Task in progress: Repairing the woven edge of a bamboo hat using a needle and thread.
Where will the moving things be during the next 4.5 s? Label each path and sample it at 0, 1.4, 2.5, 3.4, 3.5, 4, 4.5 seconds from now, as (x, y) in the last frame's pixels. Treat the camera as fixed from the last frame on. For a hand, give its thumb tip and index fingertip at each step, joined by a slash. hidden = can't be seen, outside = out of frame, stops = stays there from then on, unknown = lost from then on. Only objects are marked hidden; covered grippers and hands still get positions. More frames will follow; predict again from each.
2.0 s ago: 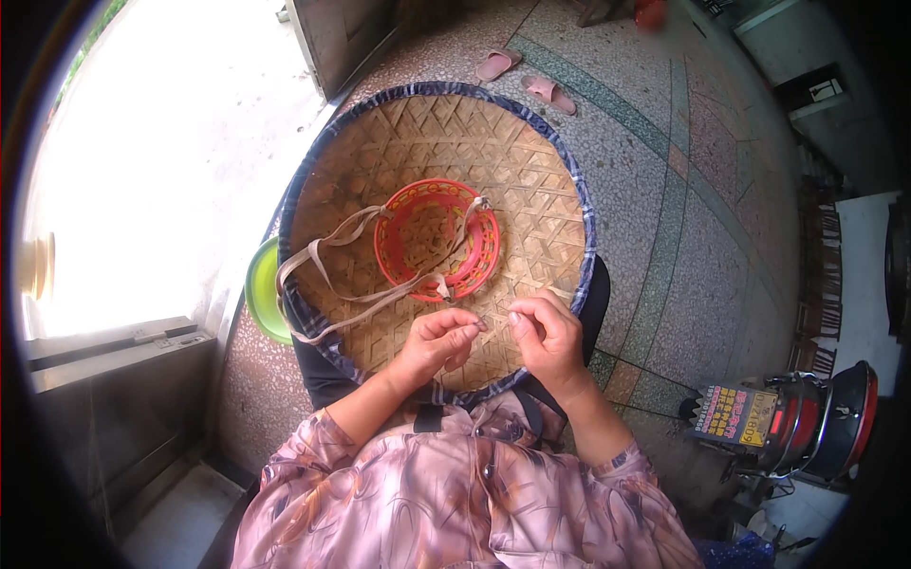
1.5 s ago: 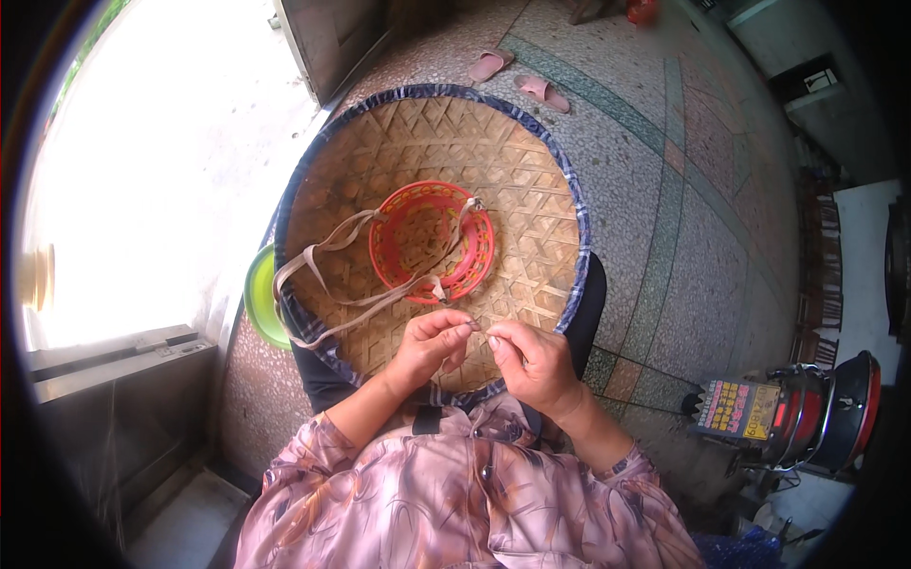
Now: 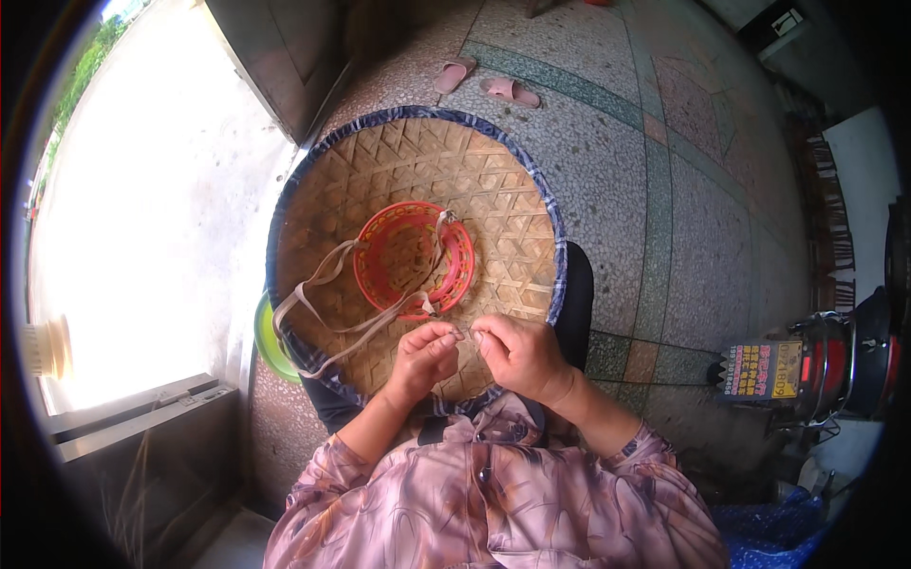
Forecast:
left hand: (449, 340)/(457, 336) (448, 340)/(456, 338) (452, 341)/(461, 339) (460, 340)/(471, 341) (464, 341)/(473, 341) (457, 345)/(472, 335) (467, 343)/(474, 353)
right hand: (485, 334)/(482, 329) (476, 339)/(475, 338) (473, 341)/(470, 334) (477, 322)/(474, 312) (476, 321)/(474, 310) (464, 324)/(460, 310) (454, 310)/(454, 298)

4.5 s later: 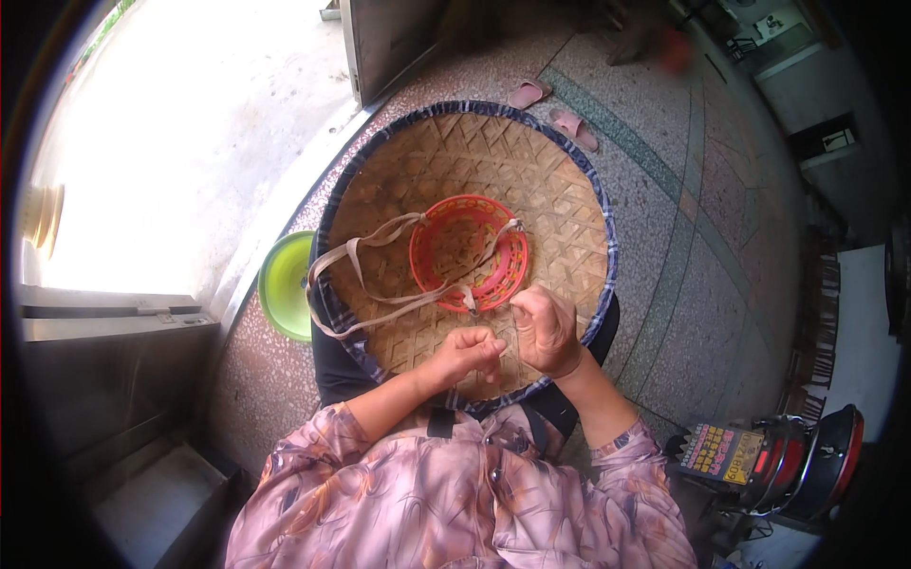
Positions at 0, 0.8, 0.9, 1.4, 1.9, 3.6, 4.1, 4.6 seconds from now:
sewing needle with thin thread: (510, 324) (493, 308) (495, 306) (482, 330) (488, 327) (469, 310) stops
left hand: (500, 346)/(501, 358) (483, 324)/(497, 323) (482, 321)/(495, 322) (484, 328)/(482, 326) (444, 299)/(453, 304) (439, 311)/(455, 317) (427, 306)/(431, 330) (457, 324)/(466, 330)
right hand: (511, 311)/(518, 299) (500, 299)/(498, 297) (502, 296)/(500, 294) (488, 343)/(487, 345) (533, 346)/(526, 345) (477, 310)/(480, 309) (480, 303)/(482, 306) (468, 301)/(473, 303)

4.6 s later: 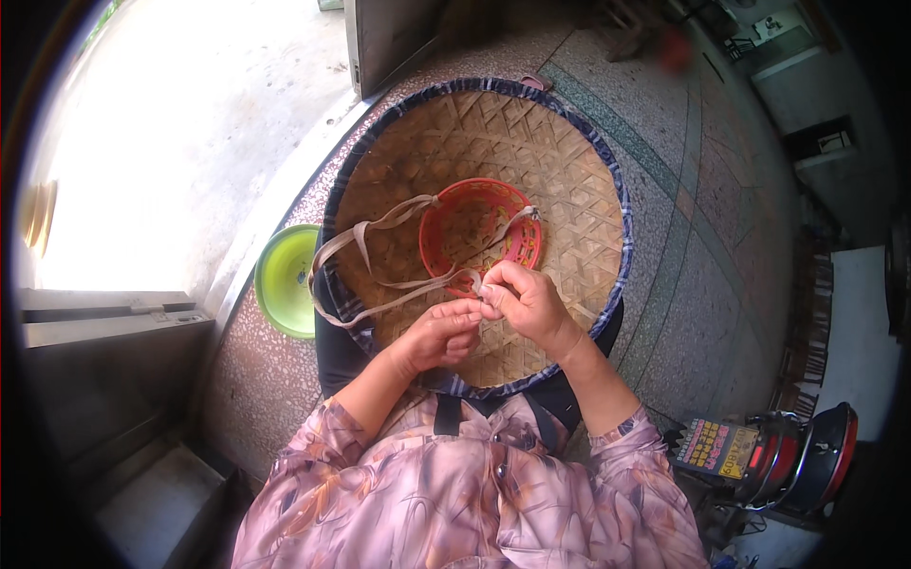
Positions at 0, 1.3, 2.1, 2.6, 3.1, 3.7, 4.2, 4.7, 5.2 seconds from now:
sewing needle with thin thread: (484, 296) (444, 294) (457, 333) (468, 331) (477, 326) (472, 335) (471, 343) (469, 326) (475, 325)
left hand: (474, 315)/(483, 320) (431, 294)/(446, 282) (431, 296)/(448, 289) (455, 334)/(467, 337) (451, 325)/(463, 329) (456, 333)/(466, 342) (459, 338)/(459, 351) (446, 318)/(450, 331) (447, 315)/(454, 328)
right hand: (487, 289)/(492, 292) (664, 396)/(659, 394) (470, 341)/(464, 338) (479, 335)/(471, 337) (501, 341)/(497, 319) (488, 343)/(482, 338) (509, 340)/(502, 352) (491, 330)/(489, 325) (490, 333)/(490, 330)

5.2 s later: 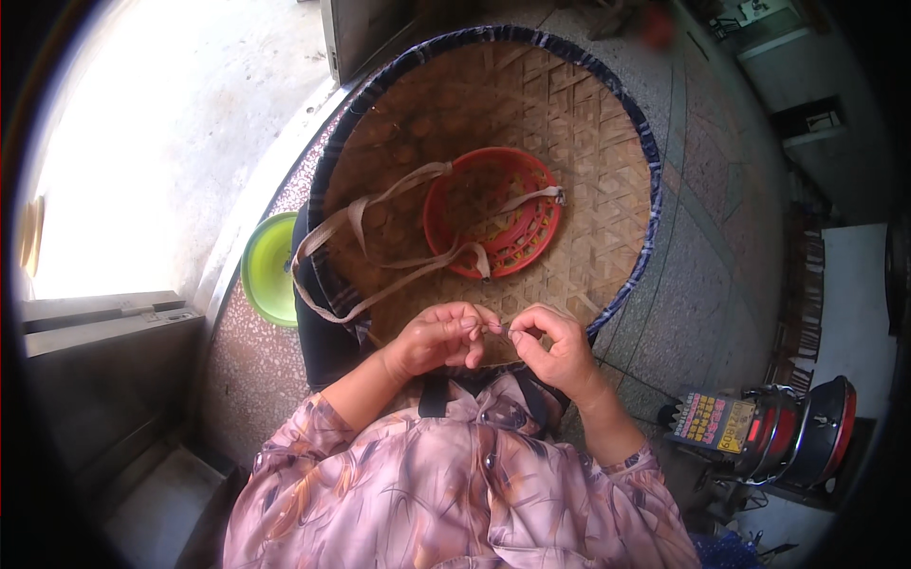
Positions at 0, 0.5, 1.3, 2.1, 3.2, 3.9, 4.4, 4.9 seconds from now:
left hand: (469, 317)/(477, 331) (478, 332)/(490, 334) (479, 333)/(484, 333) (478, 330)/(483, 331) (483, 334)/(485, 335) (475, 325)/(479, 329) unknown
right hand: (517, 335)/(517, 332) (509, 328)/(509, 325) (519, 322)/(517, 317) (500, 334)/(499, 330) (496, 335)/(494, 328) (496, 335)/(495, 330) (495, 335)/(493, 330) (501, 329)/(499, 325)

